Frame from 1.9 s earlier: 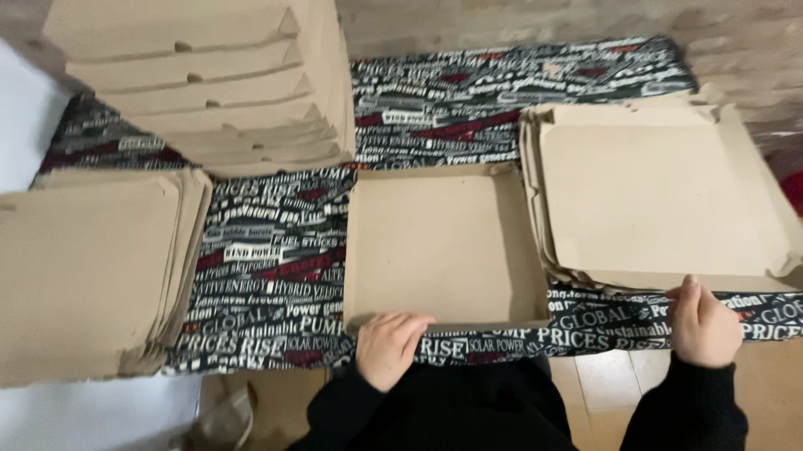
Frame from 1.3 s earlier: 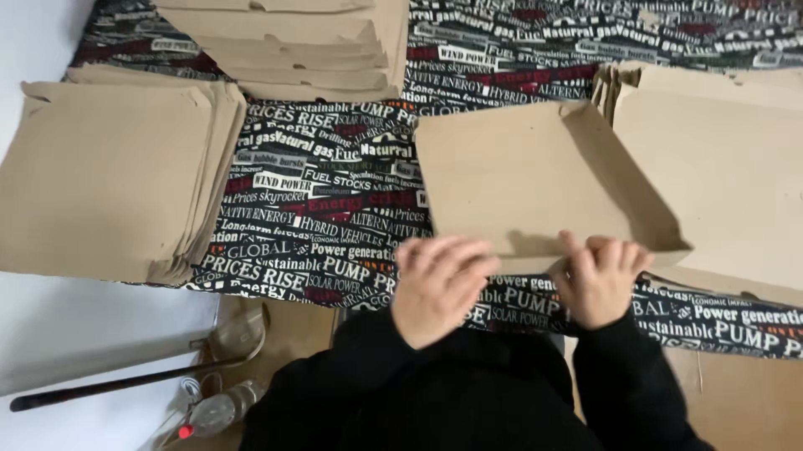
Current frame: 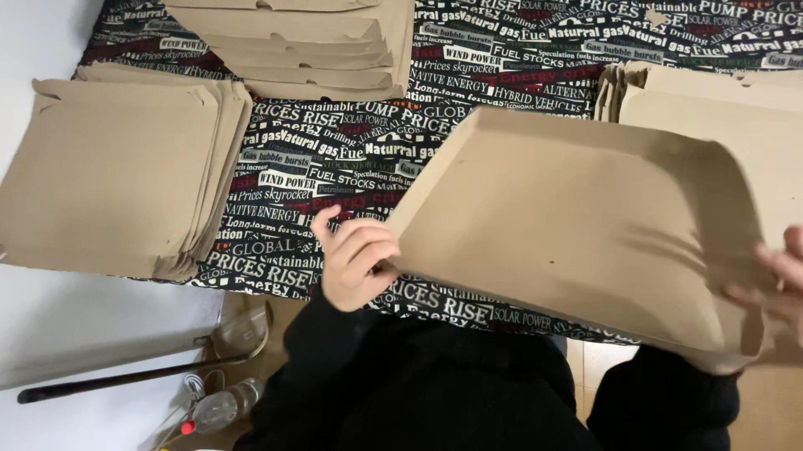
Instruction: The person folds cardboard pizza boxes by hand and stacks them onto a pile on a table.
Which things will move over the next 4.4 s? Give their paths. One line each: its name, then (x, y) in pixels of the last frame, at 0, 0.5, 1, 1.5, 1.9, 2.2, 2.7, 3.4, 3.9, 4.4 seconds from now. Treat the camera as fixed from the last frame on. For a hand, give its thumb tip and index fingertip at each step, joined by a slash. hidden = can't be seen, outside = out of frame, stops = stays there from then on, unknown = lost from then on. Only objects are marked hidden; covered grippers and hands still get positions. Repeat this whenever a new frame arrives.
cardboard pizza box tray: (583, 225) (530, 183) (538, 177) (593, 218) (556, 192) (531, 185) (541, 180) (538, 188) (532, 190) (581, 234)
left hand: (410, 247)/(403, 250) (445, 266)/(448, 260) (479, 275)/(473, 269) (465, 273)/(467, 256) (415, 245)/(416, 240) (427, 256)/(414, 231) (494, 302)/(489, 261) (477, 286)/(476, 263) (470, 289)/(467, 264) (413, 264)/(429, 248)
right hand: (737, 261)/(745, 235) (521, 268)/(519, 247) (518, 263)/(495, 252) (741, 266)/(738, 279) (688, 264)/(697, 253) (647, 266)/(713, 262) (510, 263)/(490, 248) (513, 271)/(501, 248) (522, 280)/(524, 269) (719, 215)/(768, 277)

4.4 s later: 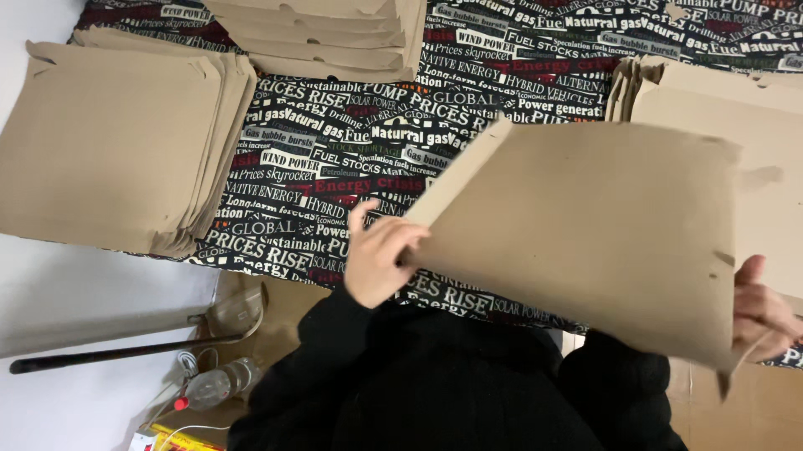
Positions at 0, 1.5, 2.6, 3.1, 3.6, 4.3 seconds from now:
cardboard pizza box tray: (590, 232) (534, 181) (505, 199) (396, 199) outside (98, 146)
left hand: (416, 255)/(434, 239) (463, 267)/(456, 263) (425, 246)/(436, 233) (331, 257)/(335, 223) outside (154, 211)/(90, 200)
right hand: (731, 219)/(776, 283) (511, 268)/(508, 251) (544, 284)/(549, 290) (510, 292)/(513, 268) (498, 253)/(531, 221) (488, 256)/(521, 217)

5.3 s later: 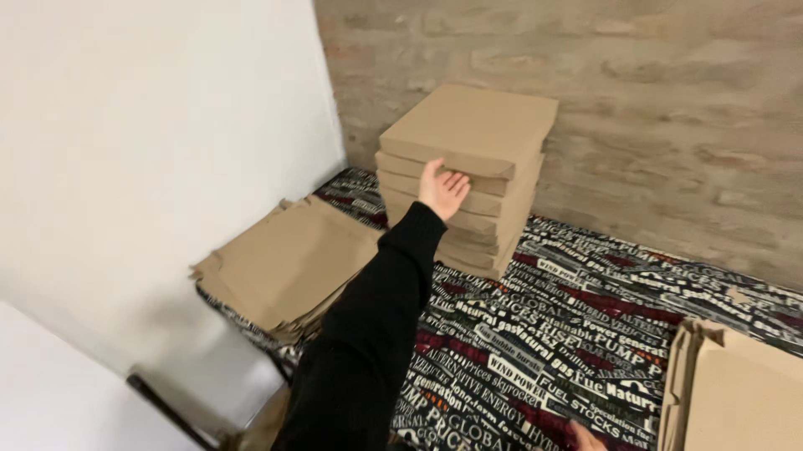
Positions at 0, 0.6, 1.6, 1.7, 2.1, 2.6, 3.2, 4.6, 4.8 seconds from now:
cardboard pizza box lid: (470, 125) (472, 120) (510, 125) (553, 155) (594, 393) (544, 389) (556, 385) (597, 349) (597, 342)
left hand: (446, 158)/(455, 171) (454, 146)/(448, 153) (484, 164)/(471, 168) (486, 190)/(486, 188) (482, 358)/(493, 338) (466, 366)/(464, 351) (475, 352)/(473, 326) (517, 387)/(540, 341) (533, 410)/(534, 379)

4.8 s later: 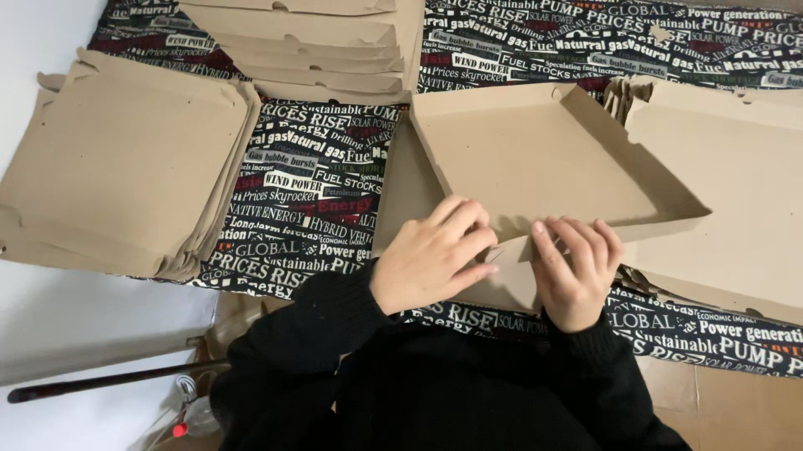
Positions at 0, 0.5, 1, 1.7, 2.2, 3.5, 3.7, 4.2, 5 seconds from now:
cardboard pizza box lid: (552, 169) (555, 164) (553, 184) (539, 192) (527, 173) (609, 204) (572, 185) (544, 203) (560, 189)
left hand: (492, 272)/(488, 241) (490, 255)/(481, 251) (478, 266)/(476, 269) (385, 191)/(393, 186) (472, 258)/(491, 248) (417, 226)/(430, 232) (421, 243)/(428, 260) (448, 254)/(465, 273) (492, 285)/(491, 286)
right hand: (538, 244)/(533, 225) (524, 248)/(522, 226) (573, 259)/(553, 266) (676, 240)/(675, 221) (521, 259)/(527, 240) (764, 299)/outside (718, 239)/(782, 243) (501, 290)/(528, 288) (522, 280)/(528, 260)

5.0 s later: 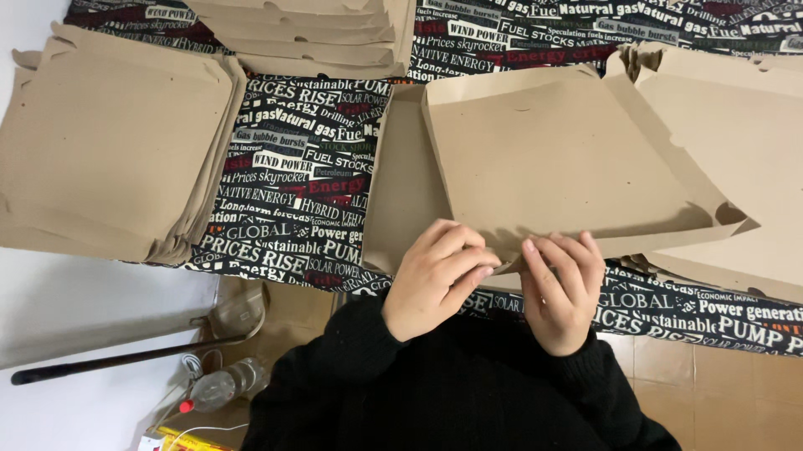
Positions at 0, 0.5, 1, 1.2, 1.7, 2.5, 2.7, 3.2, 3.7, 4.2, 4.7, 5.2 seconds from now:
cardboard pizza box lid: (565, 163) (610, 215) (571, 180) (541, 174) (501, 162) (459, 171) (477, 172) (532, 188) (503, 194) (513, 177) (780, 144) (761, 169)
left hand: (490, 266)/(490, 266) (494, 297)/(501, 270) (435, 223)/(432, 220) (403, 218)/(418, 218) (463, 256)/(462, 241) (470, 260)/(468, 263) (470, 265)/(470, 267) (451, 259)/(435, 240) (411, 230)/(400, 225) (362, 205)/(404, 191) (365, 190)/(385, 181) (392, 233)/(401, 226)
right hand: (523, 259)/(529, 239) (678, 250)/(652, 243) (755, 258)/(770, 249) (685, 220)/(723, 236) (491, 257)/(503, 231) (497, 270)/(494, 237) (521, 265)/(518, 266) (592, 284)/(571, 303) (519, 348)/(520, 316) (594, 256)/(595, 236) (793, 264)/outside (706, 272)/(727, 289)

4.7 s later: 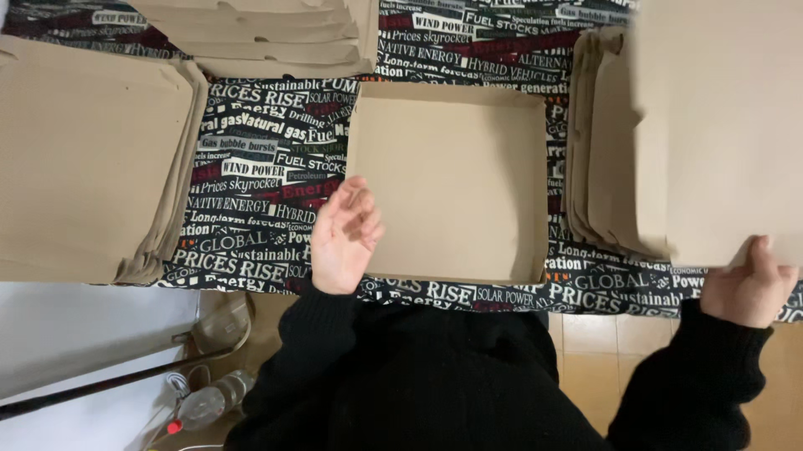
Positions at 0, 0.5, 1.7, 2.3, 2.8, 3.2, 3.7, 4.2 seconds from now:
cardboard pizza box lid: (740, 125) (724, 150) (618, 153) stops
cardboard pizza box tray: (448, 185) (448, 185) (521, 167) (532, 178) (564, 197) (504, 183) (507, 198) (561, 200)
left hand: (341, 194)/(361, 184) (372, 236)/(381, 228) (479, 261)/(454, 239) (477, 264)/(479, 260) (404, 211)/(398, 209) (405, 251)/(376, 252) (402, 263)/(384, 241) (473, 274)/(469, 243)
right hand: (759, 238)/(774, 207) (680, 251)/(700, 266) (533, 234)/(528, 217) (509, 262)/(523, 260) (722, 232)/(730, 238) (617, 239)/(689, 214) (633, 271)/(657, 252) unknown

